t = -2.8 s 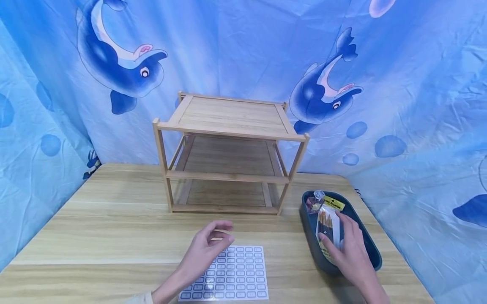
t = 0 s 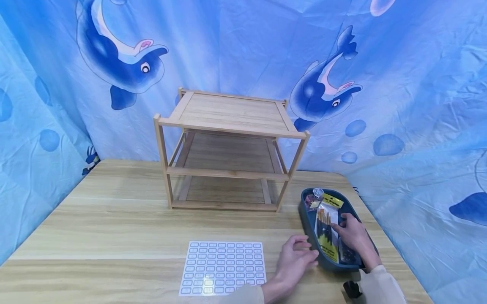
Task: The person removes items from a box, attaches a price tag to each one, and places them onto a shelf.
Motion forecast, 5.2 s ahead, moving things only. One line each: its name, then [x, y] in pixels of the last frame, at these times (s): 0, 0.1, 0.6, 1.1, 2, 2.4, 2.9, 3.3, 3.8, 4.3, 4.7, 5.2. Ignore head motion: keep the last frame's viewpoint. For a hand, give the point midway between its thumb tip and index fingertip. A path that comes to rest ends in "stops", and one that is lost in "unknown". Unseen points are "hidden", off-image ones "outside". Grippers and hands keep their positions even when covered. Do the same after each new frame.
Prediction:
right hand: [337, 222] [337, 222] [336, 224] [334, 229] [331, 232] [331, 232] [332, 229] [331, 228] [333, 227] [333, 223] [335, 220] [336, 216]

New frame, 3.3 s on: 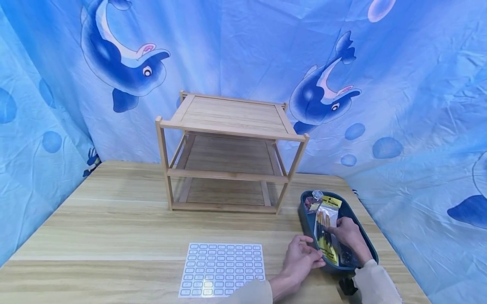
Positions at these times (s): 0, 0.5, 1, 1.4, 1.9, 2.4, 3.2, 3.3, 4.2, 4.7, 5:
pack of paintbrushes with yellow header: [327, 228] [327, 227] [327, 227] [328, 225] [330, 222] [332, 218] [343, 209] [344, 208] [318, 221] [304, 229] [296, 236]
left hand: [316, 249] [316, 249] [316, 249] [316, 249] [316, 249] [316, 248] [316, 249] [316, 249] [276, 236] [248, 230] [229, 226]
right hand: [331, 230] [332, 229] [332, 225] [334, 222] [335, 218] [338, 215] [350, 207] [351, 206] [324, 216] [308, 225] [298, 229]

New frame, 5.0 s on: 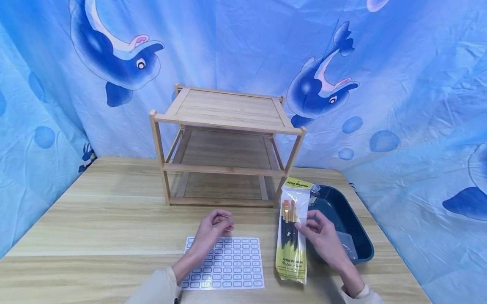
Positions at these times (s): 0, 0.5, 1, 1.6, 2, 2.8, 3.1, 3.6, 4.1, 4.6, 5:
pack of paintbrushes with yellow header: [293, 230] [284, 241] [283, 249] [282, 253] stops
left hand: [226, 220] [199, 216] [191, 220] [190, 224] [189, 226] [188, 228] [189, 229] [189, 237] [187, 241] stops
right hand: [295, 223] [285, 235] [281, 240] [279, 242] [282, 242] [277, 240] [265, 241] [254, 243] [251, 243] stops

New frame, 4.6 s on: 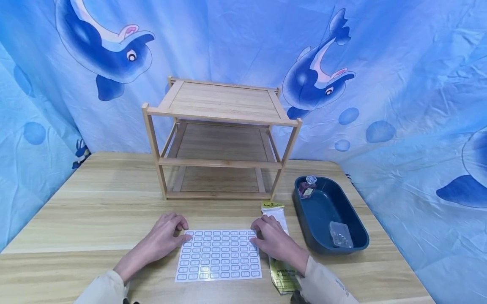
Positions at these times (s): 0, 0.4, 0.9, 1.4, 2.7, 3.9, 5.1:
left hand: [183, 237] [183, 236] [183, 237] [183, 238] [183, 236] [180, 227] [180, 227]
right hand: [247, 238] [247, 238] [248, 240] [249, 239] [249, 234] [231, 230] [189, 234]

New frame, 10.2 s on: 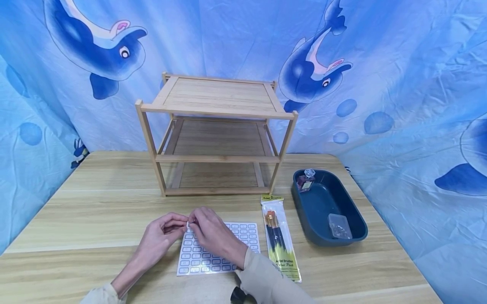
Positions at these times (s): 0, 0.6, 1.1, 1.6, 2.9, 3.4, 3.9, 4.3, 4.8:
small price sticker: [189, 225] [189, 225] [189, 224] [189, 224] [190, 225] [193, 224] [197, 223] stops
left hand: [182, 226] [183, 228] [182, 226] [183, 227] [179, 228] [178, 230] [173, 236] [172, 236] [189, 229]
right hand: [184, 226] [185, 225] [184, 225] [184, 226] [186, 225] [188, 223] [191, 222] [193, 223] [194, 227]

